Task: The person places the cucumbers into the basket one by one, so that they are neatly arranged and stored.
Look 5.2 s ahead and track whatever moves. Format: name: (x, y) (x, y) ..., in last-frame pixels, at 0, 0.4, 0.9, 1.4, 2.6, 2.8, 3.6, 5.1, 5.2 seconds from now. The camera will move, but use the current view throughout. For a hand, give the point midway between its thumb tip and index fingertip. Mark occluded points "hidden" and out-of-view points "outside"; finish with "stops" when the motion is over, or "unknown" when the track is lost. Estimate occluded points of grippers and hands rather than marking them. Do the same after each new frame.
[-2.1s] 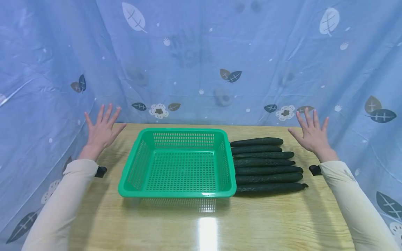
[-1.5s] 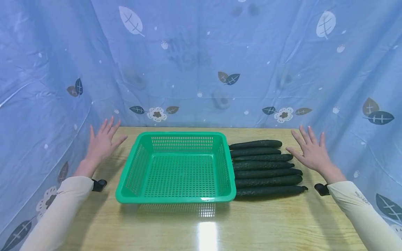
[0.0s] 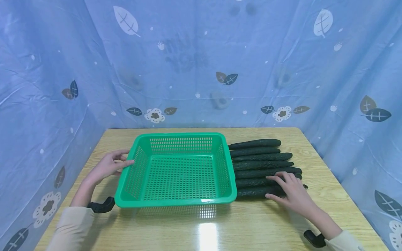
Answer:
dark green cucumber: (269, 190) (269, 190) (269, 191) (271, 192) (283, 170) (283, 165) (261, 150) (217, 144) (214, 144)
right hand: (269, 189) (265, 195) (264, 195) (264, 195) (278, 171) (277, 166) (253, 151) (208, 144) (206, 143)

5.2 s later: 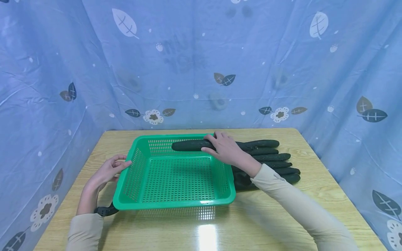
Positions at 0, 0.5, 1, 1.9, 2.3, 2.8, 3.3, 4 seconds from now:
dark green cucumber: (212, 145) (201, 145) (192, 144) (182, 150) (180, 155) (180, 158) stops
right hand: (204, 145) (191, 145) (183, 144) (171, 151) (171, 156) (173, 157) (172, 158) (175, 153)

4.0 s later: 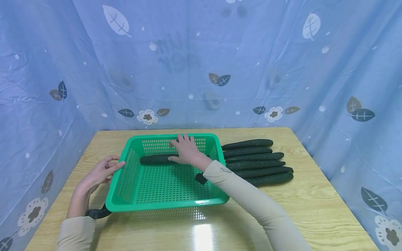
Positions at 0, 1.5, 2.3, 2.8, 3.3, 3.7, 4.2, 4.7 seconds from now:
right hand: (170, 154) (203, 153) (224, 156) (232, 164) (239, 174) (247, 178) (251, 185) (253, 185)

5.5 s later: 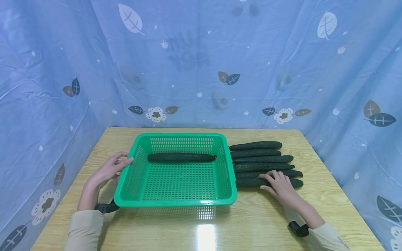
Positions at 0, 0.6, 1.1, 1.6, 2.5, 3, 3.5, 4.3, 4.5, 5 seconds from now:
dark green cucumber: (268, 182) (270, 172) (274, 169) (277, 163) (261, 151) (249, 150) (236, 150) (202, 146) (195, 147) (187, 152)
right hand: (261, 183) (265, 172) (268, 169) (272, 163) (254, 153) (240, 151) (224, 152) (193, 148) (186, 149) (178, 153)

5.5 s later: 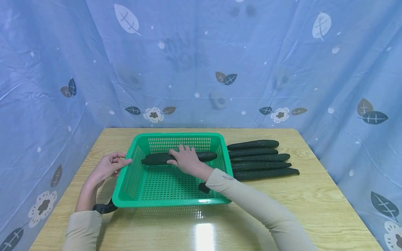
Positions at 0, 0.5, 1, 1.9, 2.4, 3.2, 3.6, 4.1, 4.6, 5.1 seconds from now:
dark green cucumber: (180, 158) (179, 162) (180, 164) stops
right hand: (168, 159) (170, 162) (174, 165) (183, 160) (194, 156) (215, 151) (226, 153) (237, 160) (247, 169) (254, 177)

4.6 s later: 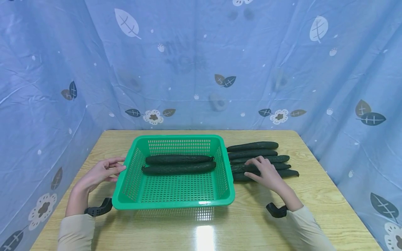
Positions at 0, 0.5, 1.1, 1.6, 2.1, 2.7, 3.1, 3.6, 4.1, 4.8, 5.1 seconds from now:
dark green cucumber: (264, 175) (264, 175) (264, 175) (265, 173) (265, 167) (266, 160) (270, 153) (265, 149) (253, 146) (230, 146) (222, 147)
right hand: (247, 171) (254, 178) (255, 178) (256, 175) (257, 168) (258, 158) (258, 152) (251, 147) (238, 146) (215, 146) (205, 151)

